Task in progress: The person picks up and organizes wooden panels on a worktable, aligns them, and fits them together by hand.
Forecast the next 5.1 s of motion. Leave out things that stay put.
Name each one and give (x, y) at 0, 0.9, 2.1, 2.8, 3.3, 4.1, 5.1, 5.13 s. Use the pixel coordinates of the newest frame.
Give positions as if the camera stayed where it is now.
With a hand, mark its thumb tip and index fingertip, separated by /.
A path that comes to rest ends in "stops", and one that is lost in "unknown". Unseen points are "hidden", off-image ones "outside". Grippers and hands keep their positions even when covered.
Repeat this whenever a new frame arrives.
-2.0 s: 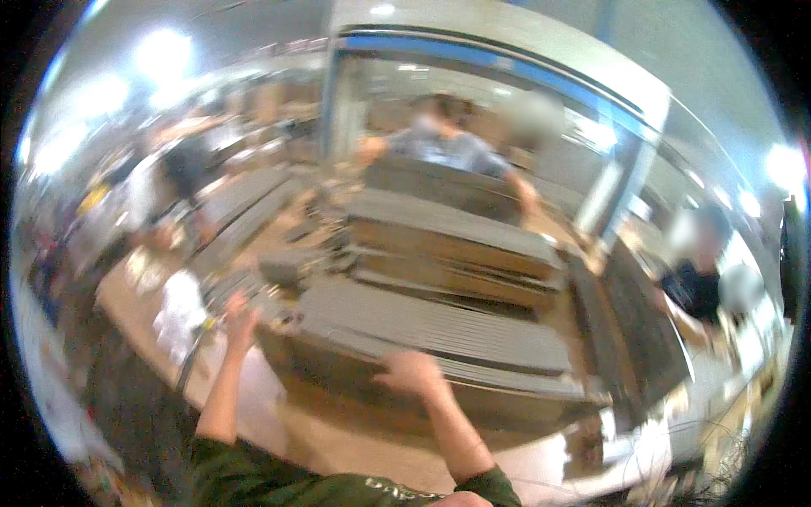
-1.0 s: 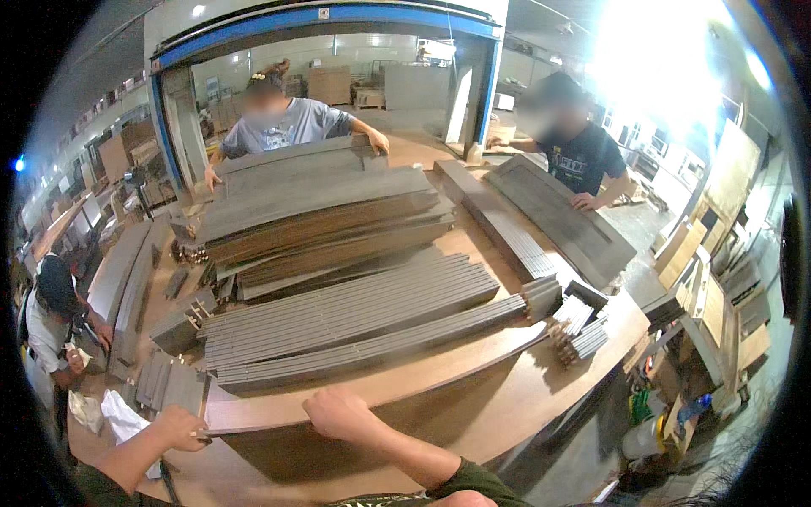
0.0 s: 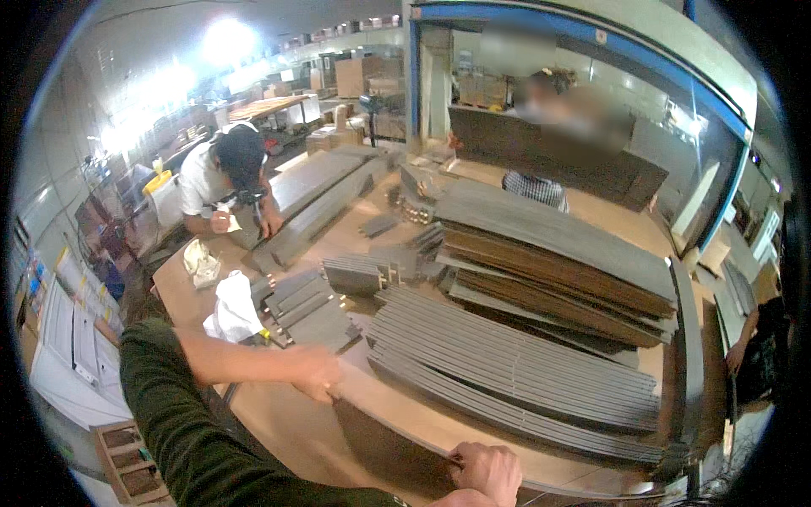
large dark wooden door panel: (463, 472) (478, 479) (474, 470) (474, 472) (483, 471) (476, 468) stops
left hand: (323, 404)/(321, 383) (319, 400)/(320, 385) (326, 412)/(328, 391) (334, 415)/(323, 389) (336, 422)/(323, 393) (333, 425)/(316, 400) (323, 419)/(309, 397) (322, 419)/(309, 397)
right hand: (447, 463)/(454, 454) (462, 465)/(470, 459) (450, 467)/(463, 455) (538, 478)/(540, 470) (584, 469)/(590, 454) (665, 472)/(664, 467) (659, 476)/(669, 470) (659, 476)/(669, 470)

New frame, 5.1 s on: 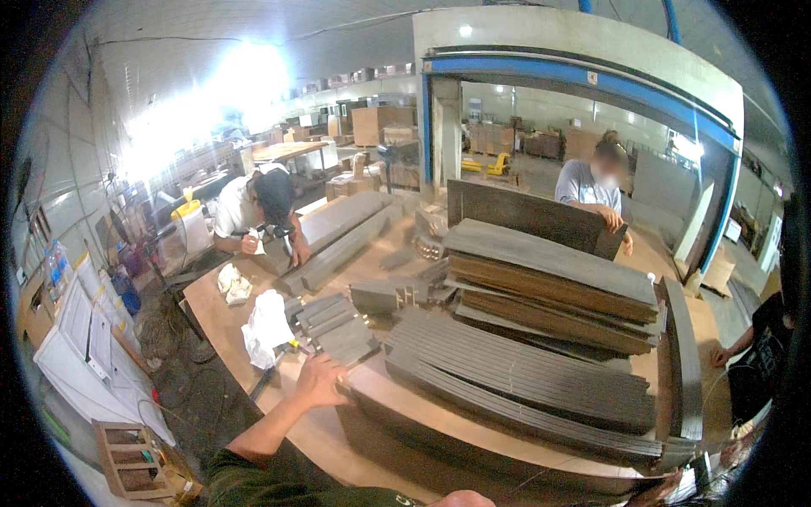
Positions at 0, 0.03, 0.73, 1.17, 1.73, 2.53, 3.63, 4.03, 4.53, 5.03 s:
large dark wooden door panel: (482, 459) (481, 458) (527, 485) (549, 496) (535, 495) (492, 447) (520, 460) (484, 448) (475, 455) (478, 452)
long gray wooden frame strip: (507, 426) (507, 426) (507, 426) (549, 429) (525, 450) (481, 390) (520, 404) (487, 405) (480, 411) (493, 406)
left hand: (351, 404)/(341, 383) (350, 404)/(342, 383) (386, 383)/(394, 351) (478, 417)/(502, 406) (469, 450)/(500, 428) (460, 418)/(496, 376) (463, 420)/(510, 385) (496, 407)/(505, 405) (482, 432)/(515, 407) (494, 420)/(521, 400)
right hand: (667, 480)/(678, 473) (667, 479)/(678, 473) (665, 485)/(675, 481) (658, 496)/(671, 492) (661, 486)/(673, 483) (679, 454)/(689, 453) (662, 455)/(673, 450) (705, 432)/(705, 428) (707, 441)/(708, 435) (733, 427)/(736, 419)

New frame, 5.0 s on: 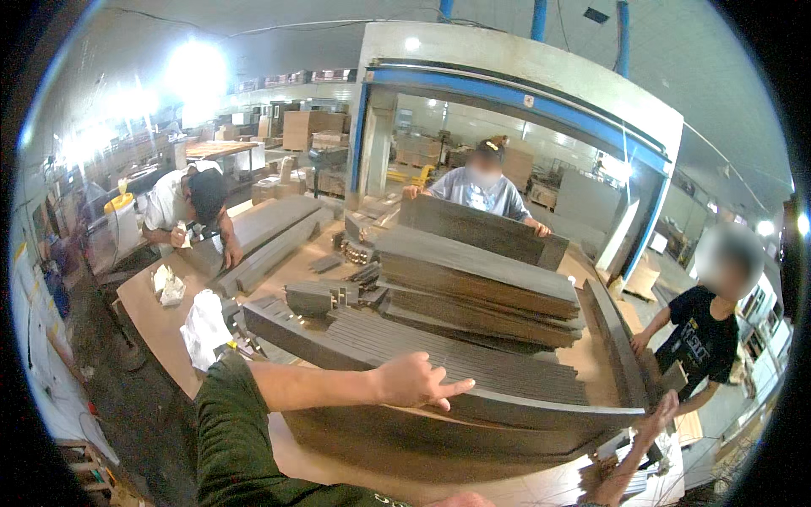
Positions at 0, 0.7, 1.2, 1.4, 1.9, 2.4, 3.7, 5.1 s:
large dark wooden door panel: (431, 432) (434, 429) (429, 428) (436, 429) (426, 421) (412, 414) (409, 417) (481, 436)
long gray wooden frame strip: (431, 398) (431, 394) (421, 395) (434, 399) (419, 394) (420, 381) (421, 392) (494, 407)
left hand: (440, 401)/(463, 381) (446, 410)/(470, 384) (439, 410)/(461, 386) (440, 411)/(462, 386) (393, 373)/(391, 342) (284, 350)/(290, 353) (266, 336)/(255, 310) (502, 427)/(505, 391)
right hand: (670, 399)/(672, 393) (646, 363)/(646, 370) (610, 382)/(613, 387) (648, 354)/(650, 359) (608, 386)/(613, 392) (431, 405)/(450, 390) (375, 396)/(386, 389) (535, 427)/(544, 403)

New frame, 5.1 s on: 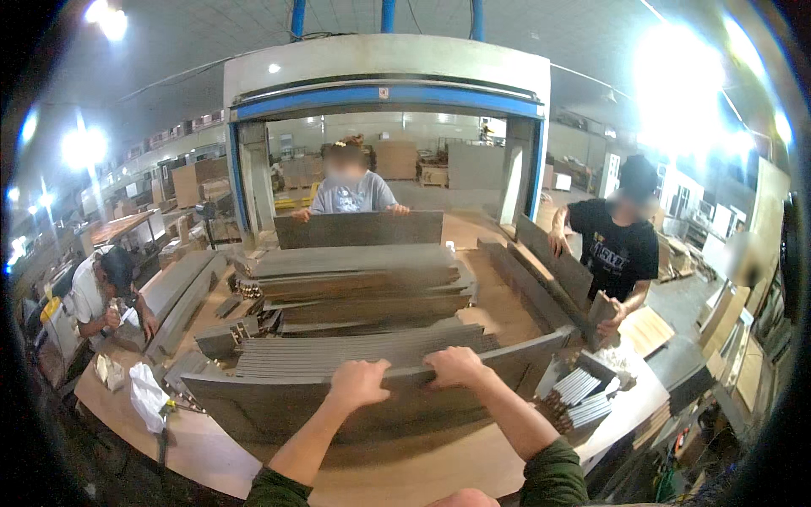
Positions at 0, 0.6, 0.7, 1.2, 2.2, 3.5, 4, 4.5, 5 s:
large dark wooden door panel: (380, 413) (391, 406) (384, 414) (354, 434) (368, 417) (370, 431) (410, 427) (354, 419) (354, 429)
long gray wooden frame strip: (380, 383) (385, 376) (375, 380) (348, 408) (360, 389) (369, 405) (412, 405) (355, 391) (351, 403)
left hand: (392, 399)/(384, 365) (389, 401)/(372, 374) (406, 395)/(391, 367) (468, 402)/(466, 378) (512, 383)/(502, 357) (467, 410)/(468, 386) (462, 420)/(455, 396) (458, 405)/(462, 386) (467, 412)/(468, 386)
right hand: (431, 390)/(434, 365) (523, 345)/(523, 345) (529, 340)/(532, 341) (551, 356)/(551, 345) (522, 396)/(529, 382) (520, 404)/(524, 390) (513, 407)/(515, 388) (515, 406)/(519, 391) (522, 399)/(525, 384)

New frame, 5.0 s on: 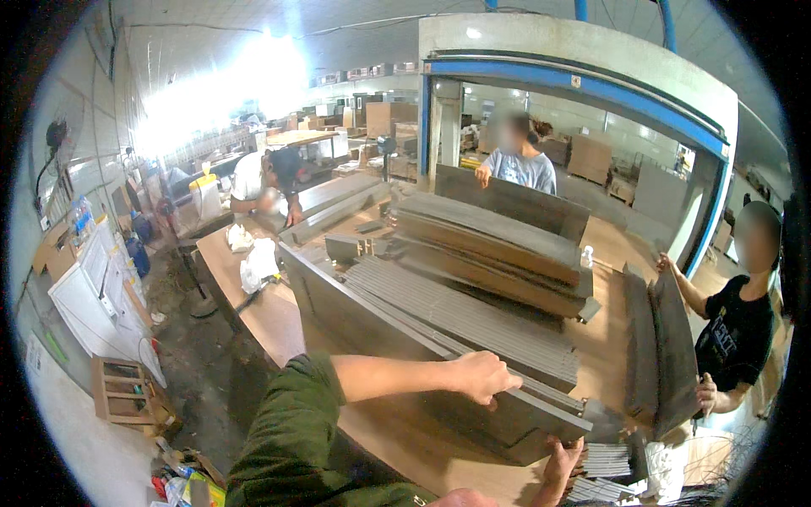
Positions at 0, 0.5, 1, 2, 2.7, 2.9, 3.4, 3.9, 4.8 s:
large dark wooden door panel: (393, 359) (398, 364) (396, 358) (408, 367) (405, 364) (406, 364) (404, 365) (403, 363) (398, 363)
long gray wooden frame strip: (405, 337) (409, 347) (410, 342) (424, 354) (421, 351) (422, 352) (420, 352) (419, 352) (413, 349)

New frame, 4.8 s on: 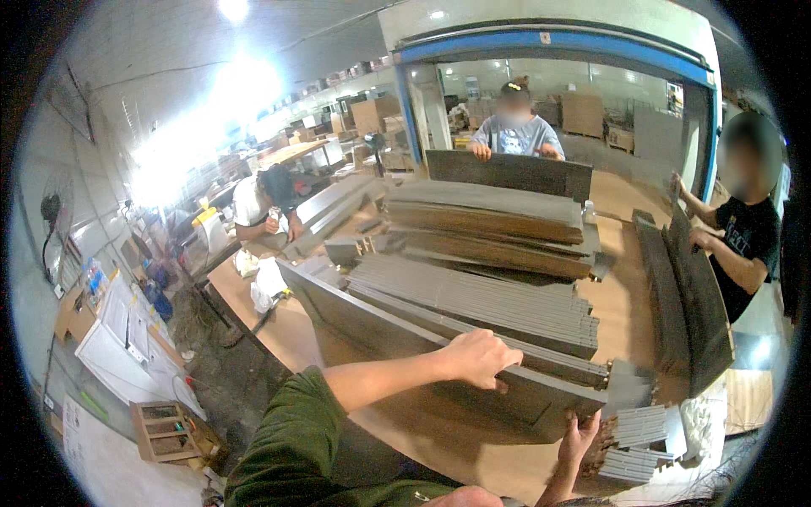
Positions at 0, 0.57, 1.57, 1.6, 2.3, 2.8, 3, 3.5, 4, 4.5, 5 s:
large dark wooden door panel: (403, 355) (417, 360) (418, 350) (419, 349) (408, 361) (403, 358) (378, 350) (348, 344) (390, 357) (418, 366) (422, 366)
long gray wooden frame strip: (416, 338) (429, 334) (425, 335) (427, 333) (416, 339) (411, 333) (383, 324) (356, 320) (401, 331) (433, 340) (433, 340)
left hand: (500, 388)/(510, 360) (515, 390)/(517, 355) (528, 405)/(541, 361) (531, 402)/(545, 360) (419, 354)/(427, 333) (461, 372)/(451, 339) (462, 367)/(458, 333) (280, 307)/(262, 295) (318, 324)/(316, 308) (313, 320)/(305, 303) (309, 324)/(305, 306)
right hand: (569, 416)/(593, 397) (558, 426)/(572, 416) (541, 419)/(558, 407) (540, 419)/(559, 406) (545, 417)/(554, 408) (588, 406)/(600, 398) (552, 384)/(603, 364) (395, 354)/(404, 332) (390, 349)/(404, 331) (353, 326)/(359, 321) (345, 336)/(357, 324)

